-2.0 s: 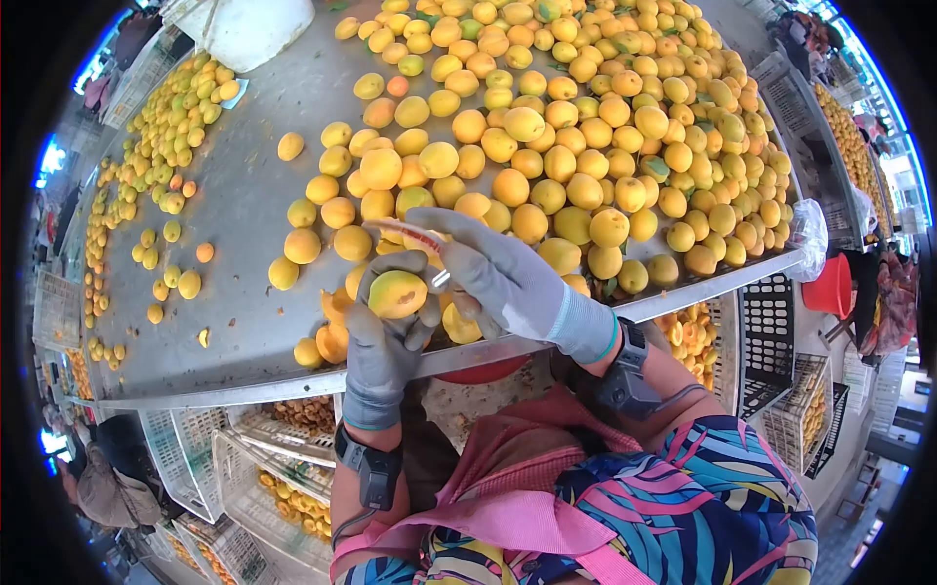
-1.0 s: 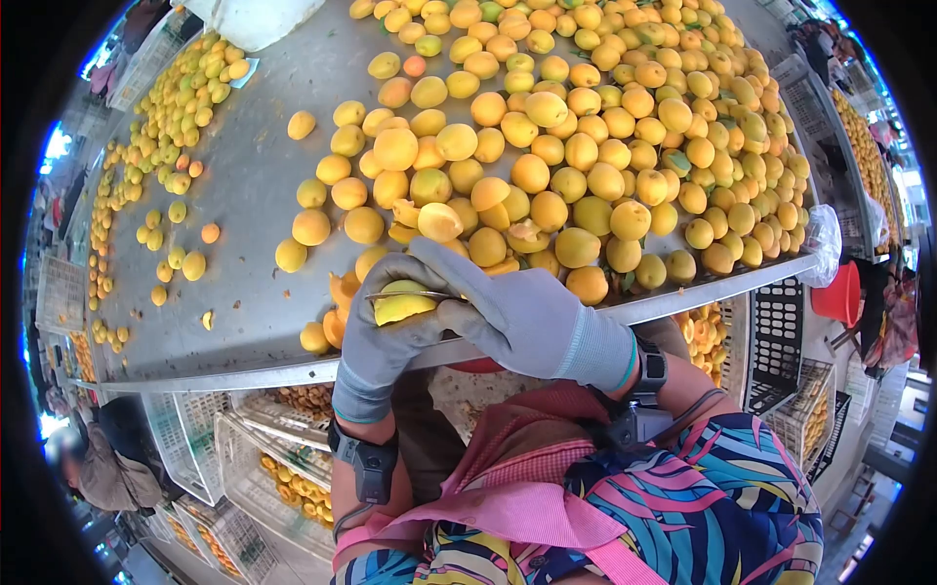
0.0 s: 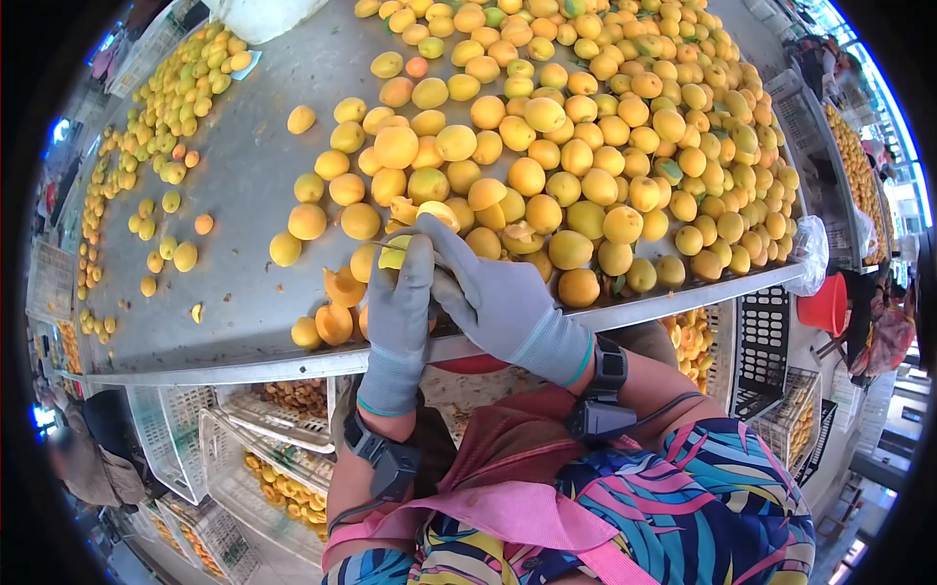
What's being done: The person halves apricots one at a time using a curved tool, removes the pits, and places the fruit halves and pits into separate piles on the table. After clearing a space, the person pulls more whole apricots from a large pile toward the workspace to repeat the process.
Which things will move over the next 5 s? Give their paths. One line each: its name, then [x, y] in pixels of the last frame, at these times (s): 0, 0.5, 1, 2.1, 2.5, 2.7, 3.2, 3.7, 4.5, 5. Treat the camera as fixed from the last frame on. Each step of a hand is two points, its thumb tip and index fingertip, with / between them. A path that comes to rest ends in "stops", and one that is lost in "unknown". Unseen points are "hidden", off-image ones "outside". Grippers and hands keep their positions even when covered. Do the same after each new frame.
curved knife with red handle: [435, 260] [439, 275] [445, 271] [451, 249] [462, 227] [469, 211] [573, 149] [587, 188] [565, 208] [468, 195]
greenish-yellow apricot: [398, 253] [401, 260] [406, 261] [431, 244] [432, 238] [440, 223] [444, 247] [451, 262] [450, 269] [452, 276]
left hand: [411, 247]/[422, 237] [428, 282]/[421, 235] [433, 287]/[432, 258] [430, 269]/[408, 235] [435, 259]/[439, 241] [452, 256]/[432, 218] [462, 253]/[447, 214] [484, 271]/[467, 237] [497, 263]/[465, 245] [495, 277]/[462, 249]
right hand: [435, 293]/[436, 217] [440, 302]/[439, 235] [444, 295]/[437, 234] [449, 268]/[445, 227] [454, 241]/[447, 229] [465, 224]/[444, 215] [548, 142]/[529, 134] [539, 162]/[535, 138] [476, 208]/[495, 195] [407, 214]/[417, 210]

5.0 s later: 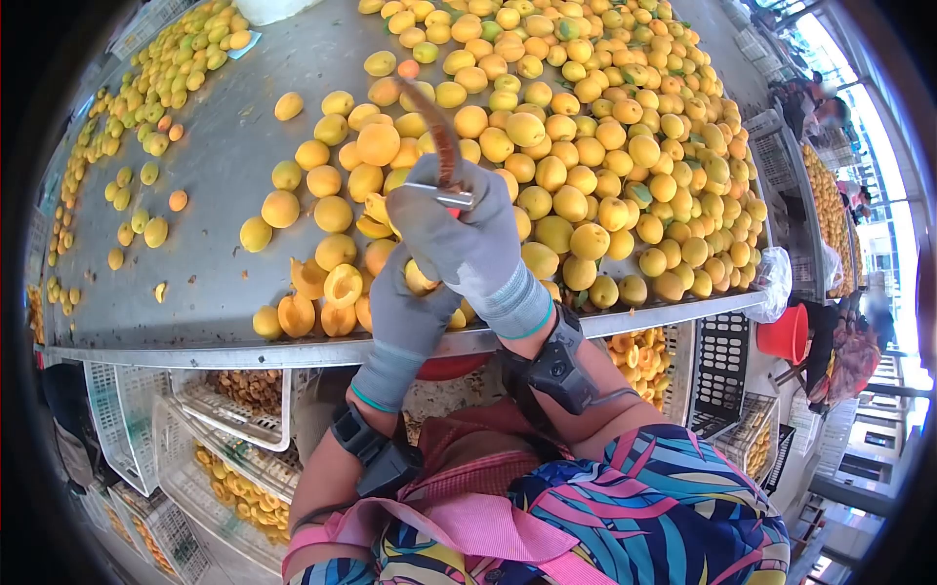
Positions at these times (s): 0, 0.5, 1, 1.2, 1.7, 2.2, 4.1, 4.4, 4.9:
curved knife with red handle: [451, 190] [463, 185] [396, 242] [437, 217] [497, 190] [395, 262] [463, 199] [429, 237] [443, 217]
greenish-yellow apricot: [420, 275] [432, 287] [428, 295] [427, 298] [438, 310] hidden [360, 237] [322, 265] hidden
left hand: [463, 280]/[433, 250] [478, 305]/[474, 281] [458, 316]/[455, 274] [473, 319]/[467, 285] [485, 345]/[487, 291] [455, 335]/[459, 286] [371, 254]/[364, 230] [313, 255]/[315, 237] [403, 287]/[396, 248]
right hand: [391, 201]/[400, 200] [402, 222]/[402, 224] [346, 299]/[352, 254] [379, 263]/[385, 247] [463, 214]/[460, 234] [351, 328]/[355, 293] [448, 229]/[422, 206] [419, 263]/[410, 259] [421, 233]/[419, 233]

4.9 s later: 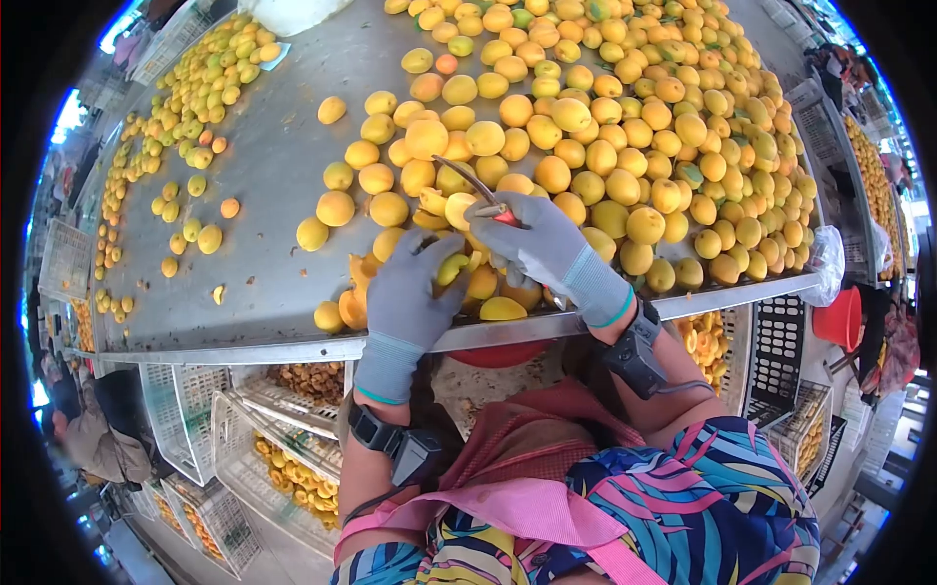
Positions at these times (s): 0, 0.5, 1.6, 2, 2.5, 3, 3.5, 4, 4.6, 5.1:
curved knife with red handle: [496, 208] [493, 210] [488, 234] [486, 233] [489, 235] [490, 240] [493, 237] stops
greenish apricot half: [451, 269] [439, 269] [465, 301] stops
orange-yellow apricot: [443, 250] [443, 250] [432, 214] [437, 210] [446, 218] [450, 224] [450, 211] [457, 212] [446, 207] [446, 213]
left hand: [461, 277]/[452, 240] [427, 279]/[431, 218] [437, 227]/[428, 182] [435, 222]/[428, 179] [449, 233]/[440, 189] [467, 239]/[449, 189] [464, 232]/[460, 191] [471, 226]/[456, 184] [458, 227]/[445, 188] [447, 224]/[440, 189]
right hand: [475, 225]/[474, 224] [476, 227]/[474, 225] [479, 254]/[478, 190] [481, 252]/[479, 187] [482, 258]/[482, 187] [483, 266]/[485, 192] unknown

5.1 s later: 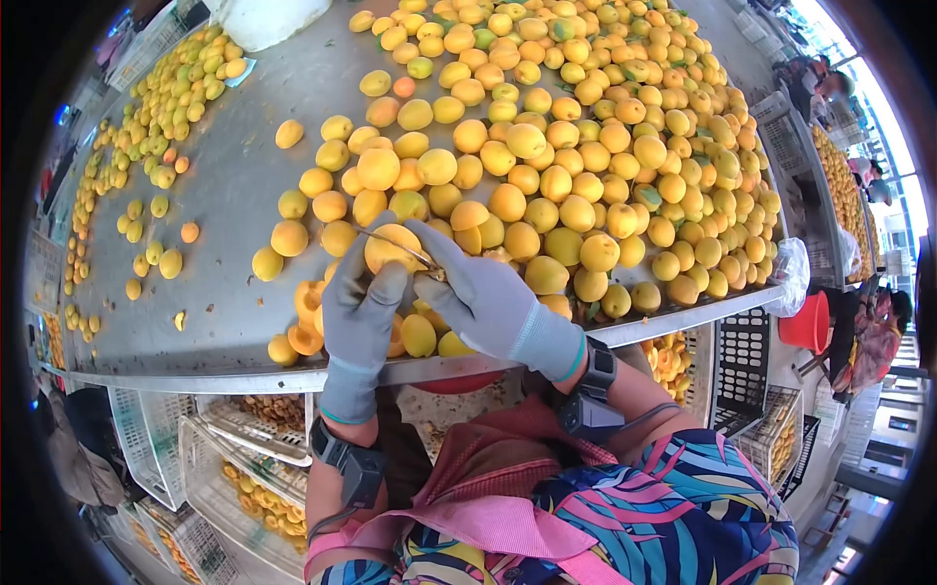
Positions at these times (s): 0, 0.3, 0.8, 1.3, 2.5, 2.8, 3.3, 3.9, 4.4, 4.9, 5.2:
curved knife with red handle: [435, 269] [444, 273] [444, 274] [437, 278] [464, 251] [525, 191] [535, 237] [498, 212] [523, 197] [521, 197] [536, 198]
orange-yellow apricot: [392, 250] [403, 255] [399, 257] [390, 258] [364, 283] [392, 285] [424, 302] [438, 321] [449, 311] [430, 319] hidden
orange apricot half: hidden hidden hidden hidden [421, 238] [453, 239] stops
left hand: [393, 263]/[388, 224] [416, 270]/[396, 222] [414, 273]/[390, 227] [410, 278]/[382, 228] [390, 293]/[373, 246] [415, 294]/[397, 245] [462, 307]/[442, 272] [478, 335]/[468, 300] [481, 329]/[471, 288] [420, 297]/[428, 295] [370, 286]/[372, 270]
right hand: [425, 294]/[425, 220] [431, 296]/[432, 220] [430, 297]/[426, 224] [424, 298]/[417, 224] [445, 268]/[444, 228] [473, 213]/[468, 194] [468, 236]/[467, 220] [454, 225]/[436, 245] [488, 173]/[471, 235] [533, 161]/[503, 190] [552, 159]/[521, 187]

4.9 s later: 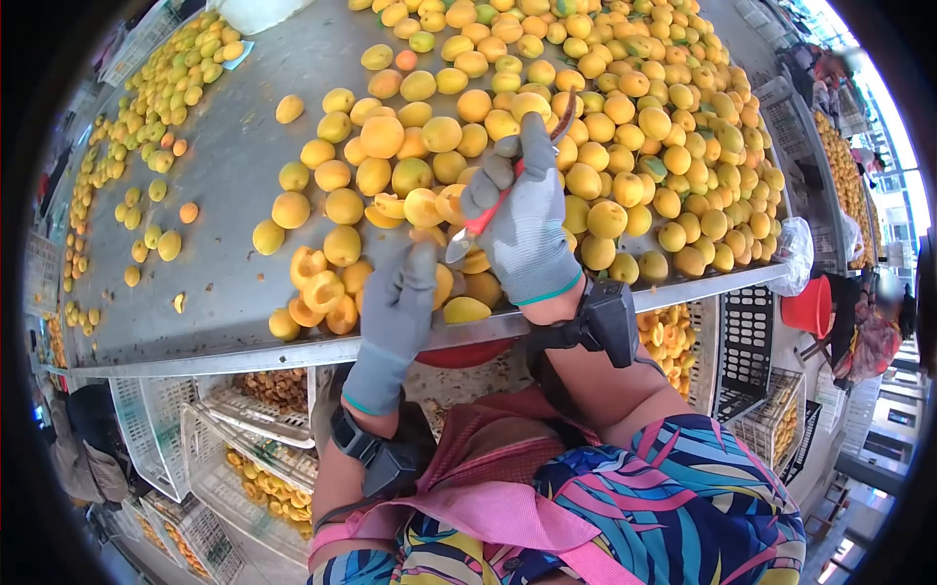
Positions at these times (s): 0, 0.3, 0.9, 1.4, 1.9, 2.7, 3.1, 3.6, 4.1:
curved knife with red handle: [530, 158] [545, 158] [558, 165] [447, 193] [412, 243] [422, 238] [423, 235] [424, 242] [430, 244]
yellow apricot: [343, 246] [343, 246] [339, 244] [362, 199] [371, 211] [382, 214] [386, 216] [383, 223] [385, 225]
left hand: [426, 261]/[434, 261] [374, 250]/[376, 236] [351, 265]/[319, 219] [329, 211]/[351, 171] [350, 222]/[377, 186] [387, 219]/[381, 188] [389, 217]/[391, 192] [401, 235]/[389, 195] [409, 240]/[391, 196]
right hand: [542, 122]/[511, 151] [561, 121]/[530, 147] [560, 132]/[537, 150] [446, 206]/[423, 177] [406, 262]/[414, 186] [409, 262]/[420, 185] [411, 258]/[422, 182] [415, 266]/[410, 188] [418, 267]/[413, 192]

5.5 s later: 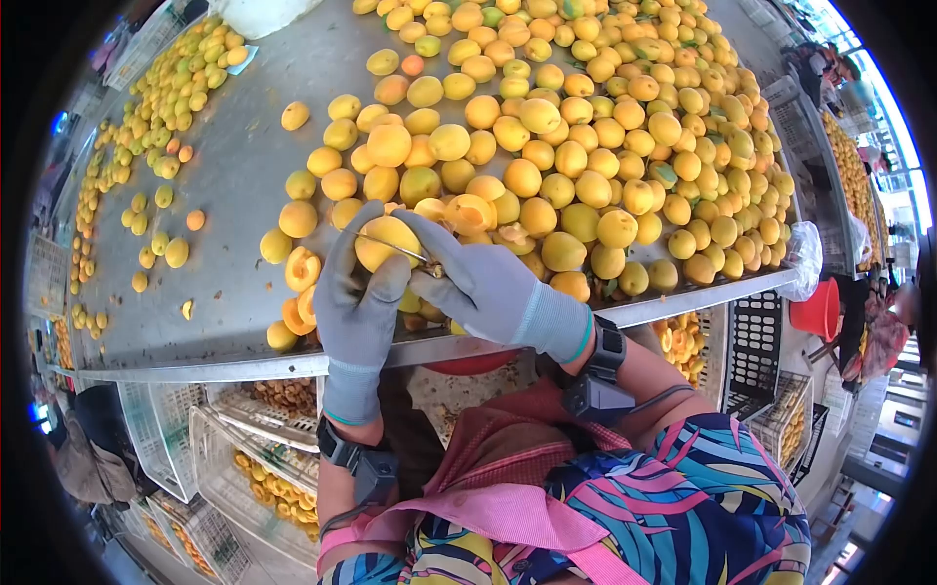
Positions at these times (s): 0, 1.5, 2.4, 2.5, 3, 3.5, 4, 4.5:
curved knife with red handle: [432, 266] [447, 240] [563, 168] [565, 182] [519, 214] [460, 183] [513, 161] [515, 174]
yellow apricot: [387, 244] [404, 231] [422, 274] [437, 279] [441, 287] [445, 294] [446, 293] [443, 275]
left hand: [397, 257]/[378, 213] [414, 275]/[399, 231] [450, 283]/[428, 240] [471, 289]/[447, 250] [483, 286]/[453, 261] [486, 292]/[468, 260] [486, 308]/[475, 273] [475, 275]/[459, 252]
right hand: [419, 289]/[413, 211] [423, 254]/[415, 222] [514, 156]/[498, 148] [518, 170]/[505, 157] [472, 203]/[459, 203] [420, 199]/[409, 226] [512, 134]/[479, 185] [526, 141]/[490, 173]

